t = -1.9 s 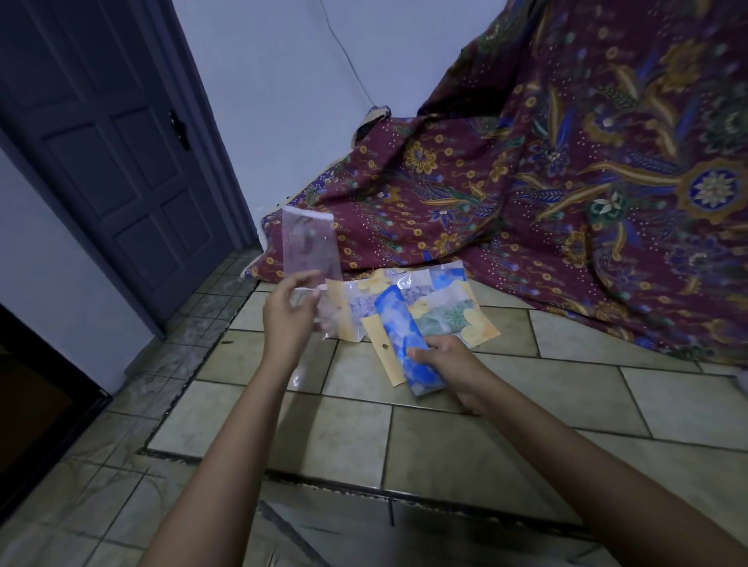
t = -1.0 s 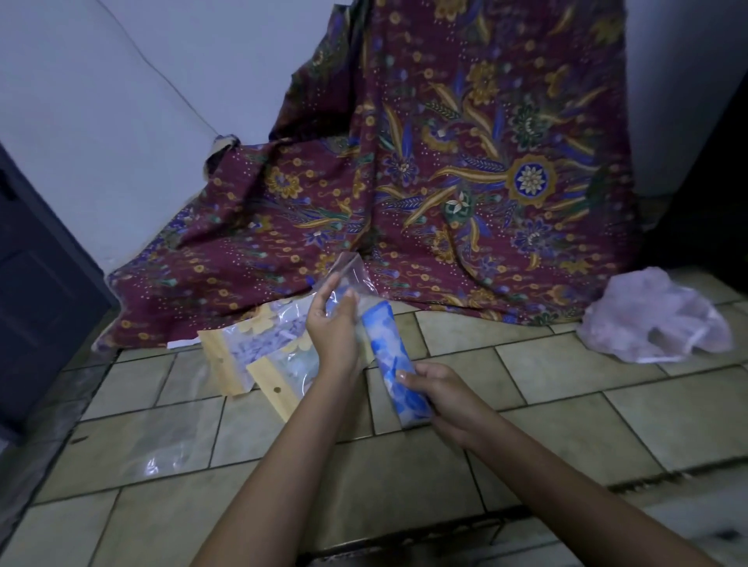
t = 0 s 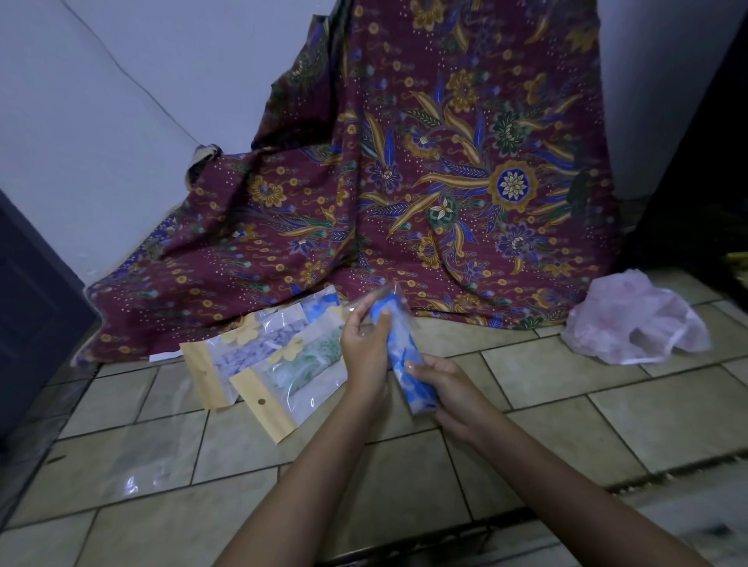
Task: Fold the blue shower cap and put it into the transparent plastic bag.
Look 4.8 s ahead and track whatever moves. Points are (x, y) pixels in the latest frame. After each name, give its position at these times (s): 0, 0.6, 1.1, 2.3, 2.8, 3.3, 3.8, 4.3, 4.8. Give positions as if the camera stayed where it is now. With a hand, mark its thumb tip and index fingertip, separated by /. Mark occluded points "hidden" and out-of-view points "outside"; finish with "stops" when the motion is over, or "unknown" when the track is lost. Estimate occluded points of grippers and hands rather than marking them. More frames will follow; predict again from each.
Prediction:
folded blue shower cap: (404, 353) (411, 334) (404, 332) (376, 313) (372, 308) (380, 298) (370, 297) (396, 303) (407, 303)
transparent plastic bag with white strip: (382, 313) (394, 314) (379, 306) (369, 314) (379, 320) (396, 320) (381, 314) (397, 312) (407, 309)
left hand: (387, 309)/(381, 293) (407, 319)/(396, 303) (392, 315)/(396, 315) (385, 312)/(383, 328) (402, 321)/(391, 337) (420, 326)/(419, 329) (401, 329)/(393, 333) (411, 344)/(389, 323) (398, 327)/(396, 303)
right hand: (399, 367)/(384, 362) (413, 344)/(404, 344) (413, 343)/(420, 344) (413, 345)/(418, 336) (410, 338)/(421, 333) (428, 349)/(422, 342) (440, 342)/(428, 320) (427, 340)/(426, 325) (427, 316)/(427, 296)

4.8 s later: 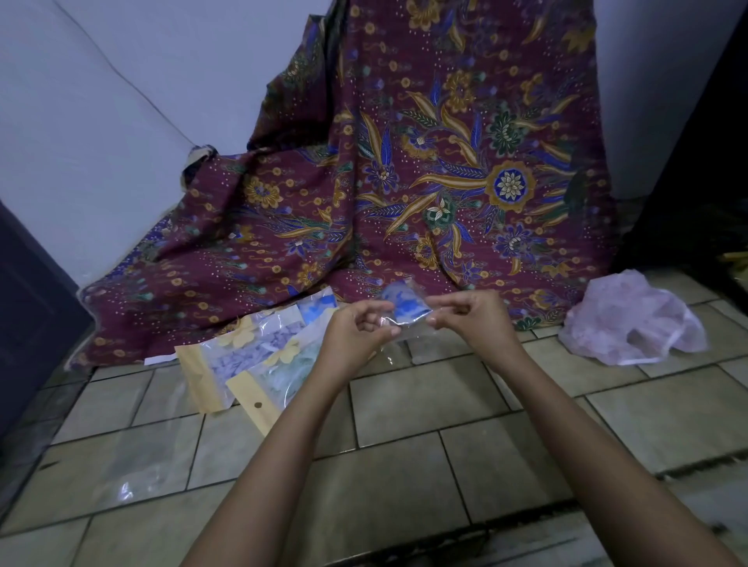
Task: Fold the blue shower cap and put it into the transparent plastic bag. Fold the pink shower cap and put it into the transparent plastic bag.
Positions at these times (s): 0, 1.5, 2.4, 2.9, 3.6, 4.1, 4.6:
folded blue shower cap: (404, 305) (412, 371) (365, 339) (297, 337) (296, 317) (285, 316) (281, 317)
transparent plastic bag with white strip: (404, 311) (408, 368) (368, 327) (302, 343) (298, 325) (286, 325) (281, 327)
pink shower cap: (631, 319) (631, 319) (631, 319) (631, 319) (635, 315) (587, 319) (407, 334)
left hand: (395, 329)/(393, 305) (412, 330)/(412, 319) (368, 311)/(375, 292) (349, 365)/(331, 346) (341, 339)/(328, 303) (336, 361)/(323, 323) (394, 306)/(379, 315)
right hand: (425, 318)/(424, 297) (418, 291)/(425, 303) (415, 294)/(408, 285) (414, 348)/(408, 340) (548, 357)/(564, 316) (529, 369)/(539, 348) (412, 387)/(396, 373)

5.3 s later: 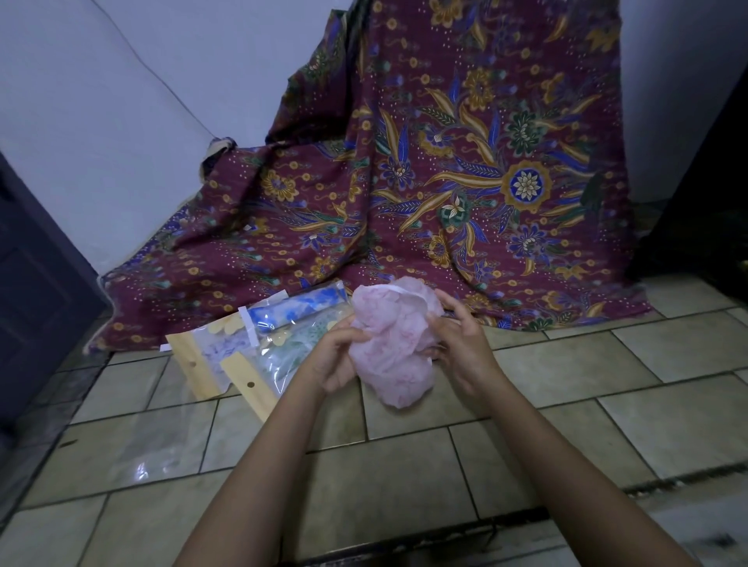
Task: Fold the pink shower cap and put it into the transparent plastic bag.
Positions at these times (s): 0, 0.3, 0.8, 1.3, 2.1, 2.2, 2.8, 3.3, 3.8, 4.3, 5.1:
pink shower cap: (394, 339) (390, 345) (407, 344) (399, 313) (407, 335) (409, 332) (415, 362) (409, 361) (403, 360) (402, 345) (422, 338)
left hand: (379, 342)/(392, 312) (353, 346)/(379, 324) (333, 318)/(351, 314) (319, 285)/(340, 289) (341, 334)/(347, 308) (340, 335)/(346, 306) (379, 279)/(401, 295) (383, 321)/(390, 300) (354, 328)/(366, 311) (345, 298)/(376, 302) (352, 311)/(357, 323)
right hand: (425, 316)/(430, 293) (440, 313)/(426, 315) (466, 303)/(441, 311) (422, 337)/(418, 334) (480, 323)/(477, 304) (484, 319)/(478, 300) (438, 306)/(431, 284) (415, 341)/(438, 283) (435, 317)/(439, 296) (445, 301)/(433, 314) (483, 290)/(487, 295)

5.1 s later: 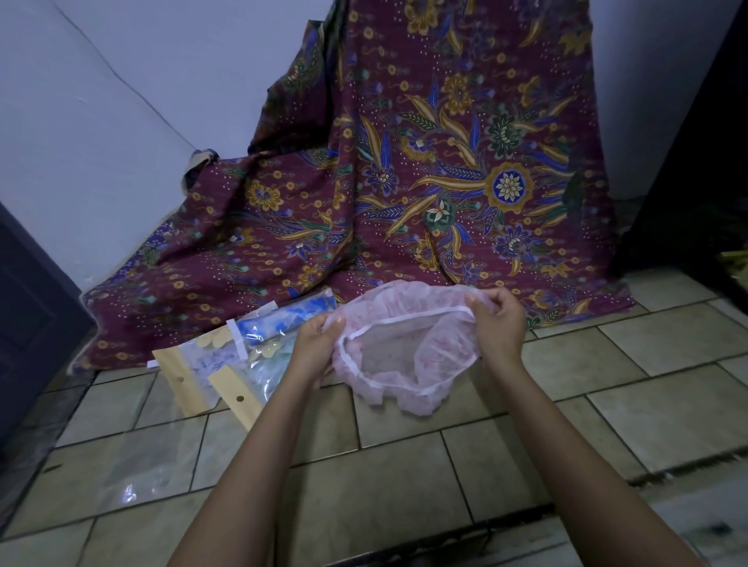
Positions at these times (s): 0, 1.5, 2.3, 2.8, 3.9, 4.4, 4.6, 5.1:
pink shower cap: (407, 345) (402, 361) (412, 380) (413, 372) (395, 301) (392, 320) (405, 356) (401, 368)
left hand: (341, 319)/(346, 331) (357, 322)/(366, 279) (382, 334)/(371, 325) (385, 346)/(388, 323) (351, 316)/(357, 304) (353, 330)/(334, 296) (371, 341)/(377, 309) (374, 313)/(393, 295)
right hand: (469, 292)/(474, 298) (430, 330)/(429, 303) (446, 314)/(446, 322) (447, 316)/(435, 317) (440, 334)/(445, 306) (453, 281)/(441, 303) (437, 288)/(415, 314) (423, 298)/(392, 327)

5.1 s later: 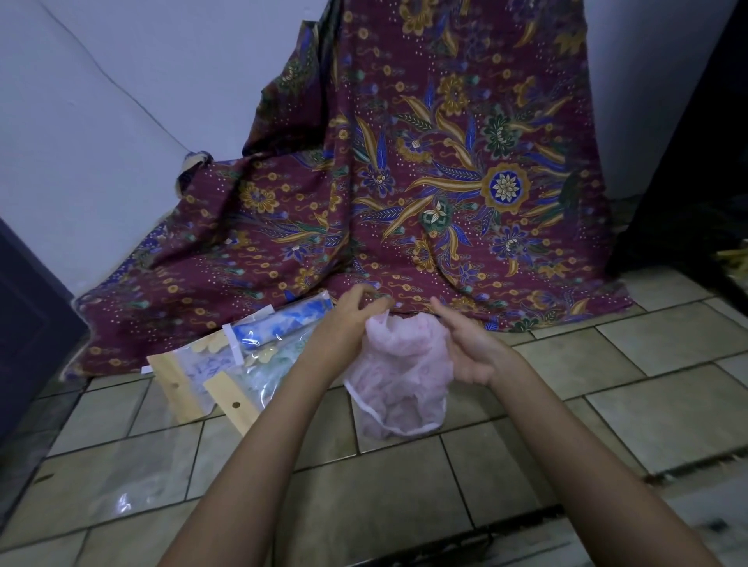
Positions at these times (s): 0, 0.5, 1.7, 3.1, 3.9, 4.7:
pink shower cap: (400, 372) (409, 353) (405, 369) (388, 341) (395, 332) (391, 342)
left hand: (371, 316)/(390, 298) (362, 340)/(380, 300) (387, 298)/(380, 305) (344, 300)/(343, 311) (333, 312)/(337, 321) (348, 323)/(337, 283)
right hand: (421, 300)/(390, 330) (453, 302)/(454, 296) (435, 326)/(424, 308) (457, 296)/(438, 317) (441, 310)/(455, 312) (452, 332)/(452, 325)

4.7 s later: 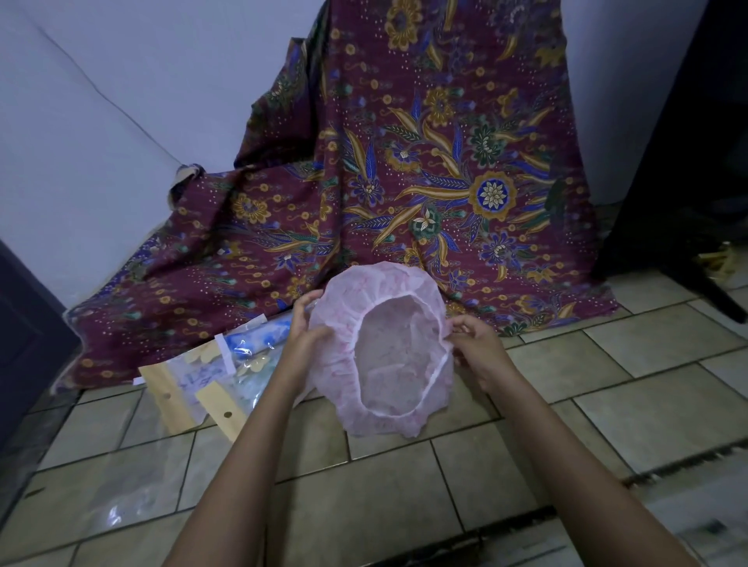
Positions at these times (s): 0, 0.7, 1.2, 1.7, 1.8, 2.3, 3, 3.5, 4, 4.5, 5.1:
pink shower cap: (381, 348) (402, 372) (391, 360) (399, 382) (395, 395) (388, 378) (398, 403) (404, 401) (399, 374) (403, 405) (395, 373)
left hand: (337, 330)/(327, 291) (339, 284)/(342, 295) (319, 289)/(328, 300) (331, 293)/(340, 301) (375, 300)/(372, 292) (330, 293)/(331, 309) (394, 316)/(391, 302) (365, 318)/(357, 312) (332, 315)/(326, 305) (365, 307)/(356, 323) (319, 305)/(311, 329)
right hand: (442, 338)/(441, 330) (465, 282)/(459, 274) (447, 327)/(448, 343) (449, 300)/(458, 319) (436, 299)/(448, 320) (444, 320)/(455, 337) (406, 326)/(425, 315) (431, 324)/(438, 334) (461, 311)/(475, 329) (438, 307)/(458, 330) (452, 326)/(479, 347)

